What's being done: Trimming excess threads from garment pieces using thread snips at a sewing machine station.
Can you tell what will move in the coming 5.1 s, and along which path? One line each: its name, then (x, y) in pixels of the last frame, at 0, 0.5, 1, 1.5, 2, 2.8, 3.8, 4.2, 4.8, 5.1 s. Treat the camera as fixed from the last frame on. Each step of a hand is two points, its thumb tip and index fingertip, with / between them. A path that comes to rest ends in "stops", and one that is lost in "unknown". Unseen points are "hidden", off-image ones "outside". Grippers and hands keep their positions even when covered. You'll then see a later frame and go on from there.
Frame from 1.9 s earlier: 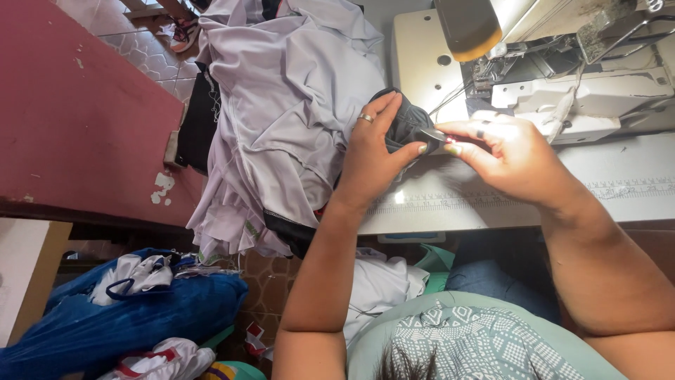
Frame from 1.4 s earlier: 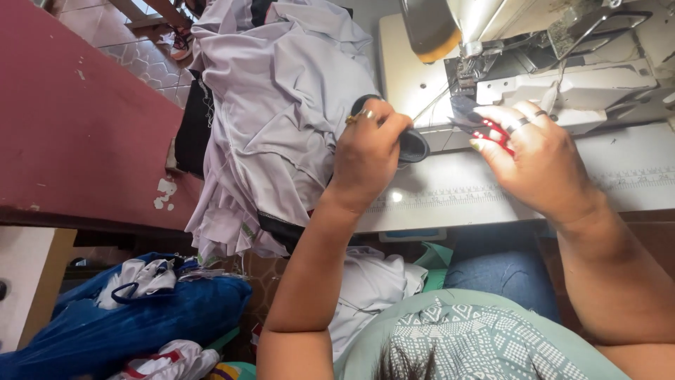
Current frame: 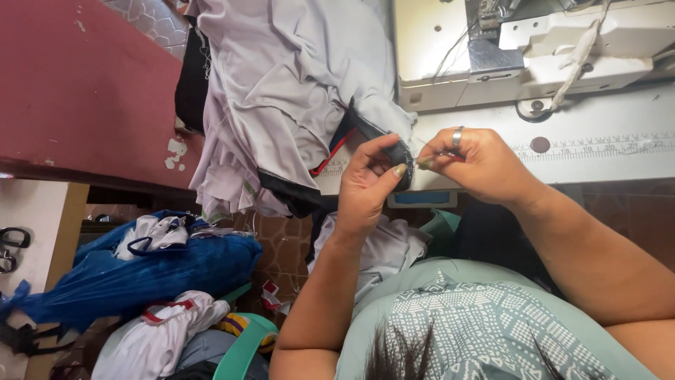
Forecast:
red thread snips: (447, 155) (463, 147) (454, 155) (582, 133) (617, 121) stops
white garment with dark cuffs: (332, 69) (334, 71) (334, 69) (334, 62) (331, 66) (314, 74) (315, 73) (313, 72) (316, 31) (320, 23)
left hand: (403, 165)/(394, 140) (422, 163)/(420, 159) (412, 160)/(411, 162) (427, 199)/(419, 195) (419, 122)/(425, 128) (403, 104)/(415, 102) (409, 104)/(418, 109) (395, 110)/(404, 105) outside (462, 8)/(450, 3)
right hand: (427, 158)/(424, 165) (442, 170)/(443, 144) (445, 165)/(446, 148) (570, 142)/(572, 112) (459, 179)/(497, 158) (438, 163)/(436, 165) (426, 160)/(425, 166) (436, 148)/(431, 161) (489, 80)/(497, 59) (510, 86)/(505, 62)

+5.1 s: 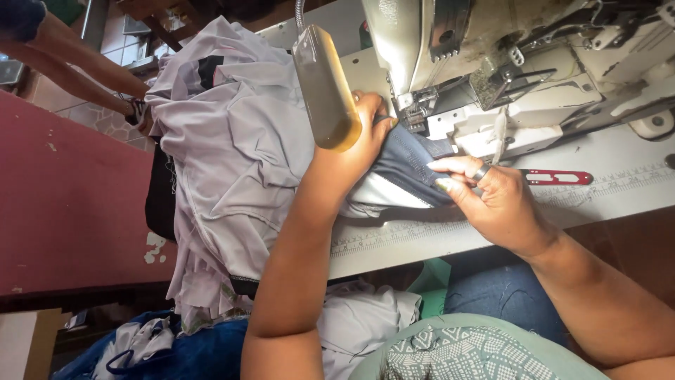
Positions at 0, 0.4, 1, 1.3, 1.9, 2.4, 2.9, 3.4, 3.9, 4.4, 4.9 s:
white garment with dark cuffs: (269, 148) (258, 142) (256, 139) (258, 138) (269, 167) (269, 161) (265, 151) (263, 153) (264, 151) (264, 149) (259, 140)
left hand: (389, 118)/(379, 115) (393, 80)/(399, 79) (386, 86)/(381, 89) (386, 87)/(380, 89) (412, 186)/(414, 172) (386, 149)/(391, 132) (394, 122)/(396, 131) (404, 139)/(407, 147) (414, 143)/(399, 156) (394, 179)/(408, 154) (387, 176)/(407, 143)
right hand: (444, 182)/(435, 163) (445, 147)/(435, 140) (445, 151)/(435, 140) (445, 149)/(434, 141) (437, 162)/(432, 157) (441, 146)/(415, 124) (420, 140)/(432, 142) (417, 156)/(425, 148) (421, 155)/(426, 146) (450, 161)/(439, 164) (451, 154)/(437, 158)

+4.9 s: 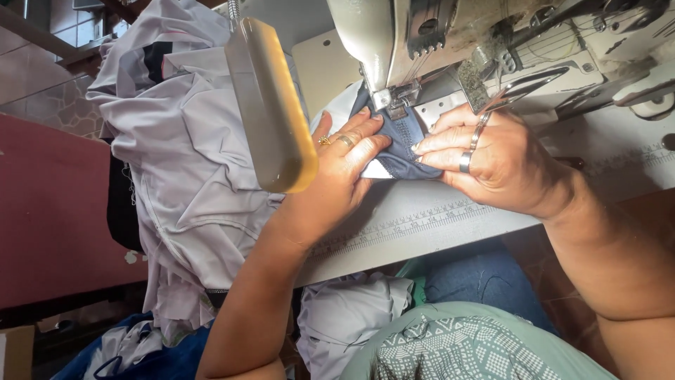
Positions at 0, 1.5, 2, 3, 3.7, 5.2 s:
white garment with dark cuffs: (216, 148) (221, 171) (211, 154) (201, 147) (200, 141) (206, 124)
left hand: (367, 177)/(387, 141) (427, 188)/(404, 174) (371, 172)/(393, 153) (361, 162)/(391, 140) (346, 139)/(387, 119) (425, 175)/(407, 177)
right hand: (437, 155)/(420, 161) (415, 139)/(414, 148) (426, 168)/(424, 164) (425, 157)/(419, 154) (416, 140)/(413, 130) (424, 145)/(423, 151)

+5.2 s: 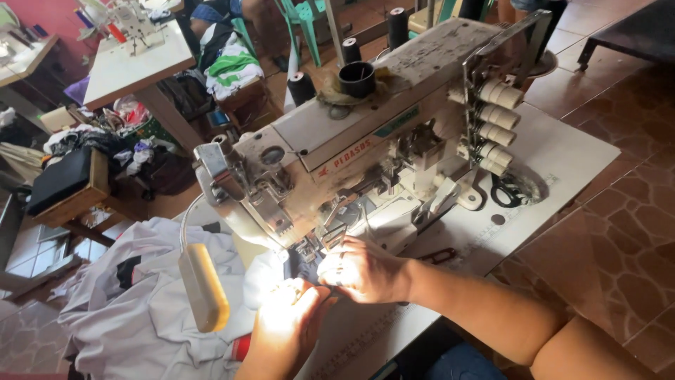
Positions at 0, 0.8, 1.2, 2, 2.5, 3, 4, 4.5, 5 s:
white garment with dark cuffs: (169, 311) (166, 330) (169, 331) (172, 324) (175, 331) (168, 334) (176, 335) (176, 337) (177, 346)
left hand: (330, 298)/(320, 303) (305, 305)/(307, 286) (301, 305)/(308, 284) (301, 296)/(304, 276) (325, 309)/(313, 312) (317, 308)/(304, 284) (315, 290)/(296, 264) (317, 289)/(298, 268) (303, 280)/(296, 274)
right hand: (327, 277)/(326, 282) (326, 296)/(322, 294) (325, 293)/(318, 287) (322, 284)/(315, 280) (323, 283)/(314, 289) (322, 292)/(315, 286) unknown

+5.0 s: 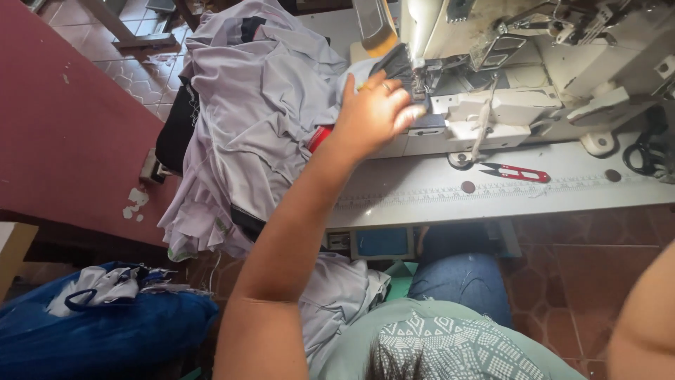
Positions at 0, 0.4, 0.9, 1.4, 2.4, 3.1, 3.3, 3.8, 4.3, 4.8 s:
red thread snips: (517, 173) (508, 175) (508, 173) (474, 165) (405, 121) (402, 119) (401, 121) (438, 128) (400, 133) (356, 160)
white garment with dark cuffs: (285, 100) (284, 100) (264, 80) (281, 102) (280, 102) (278, 100) (278, 101) (281, 104) (292, 109) (278, 134)
left hand: (414, 106)/(404, 102) (398, 81)/(389, 69) (358, 38)/(362, 12) (358, 120)/(352, 96) (380, 109)/(364, 108) (377, 109)/(368, 113) (378, 108)/(374, 115) (367, 131)/(382, 117) (378, 138)/(384, 144) (320, 215)/(309, 211)

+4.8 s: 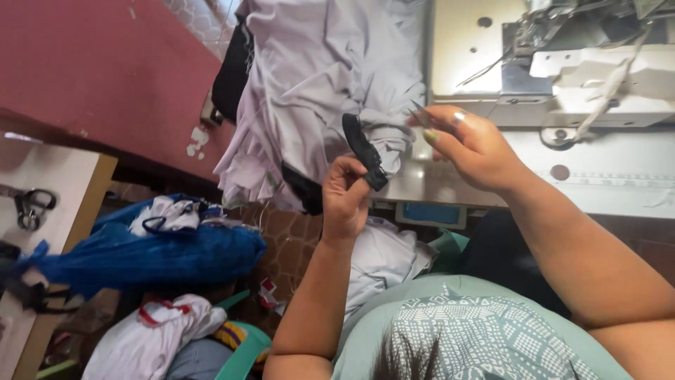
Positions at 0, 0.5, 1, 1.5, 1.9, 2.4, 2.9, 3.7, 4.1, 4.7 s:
red thread snips: (426, 118) (429, 128) (470, 154) (476, 166) (473, 159) (432, 169) (478, 142) (475, 152) (479, 173) (477, 159)
white garment with dark cuffs: (337, 79) (339, 92) (348, 95) (359, 87) (358, 90) (357, 93) (357, 92) (352, 97) (355, 90) (358, 86)
left hand: (373, 176)/(362, 171) (366, 154)/(367, 160) (399, 165)/(394, 159) (441, 180)/(442, 165) (404, 166)/(405, 167) (405, 173)/(405, 172) (373, 166)/(370, 161) (400, 171)/(403, 169) (445, 182)/(447, 162) (425, 153)/(426, 152)
right hand: (427, 131)/(415, 117) (421, 145)/(412, 133) (438, 160)/(439, 158) (452, 185)/(450, 187) (467, 173)/(460, 146) (435, 177)/(427, 151) (468, 151)/(465, 130) (445, 155)/(442, 159) (450, 177)/(451, 178) (461, 163)/(452, 156)

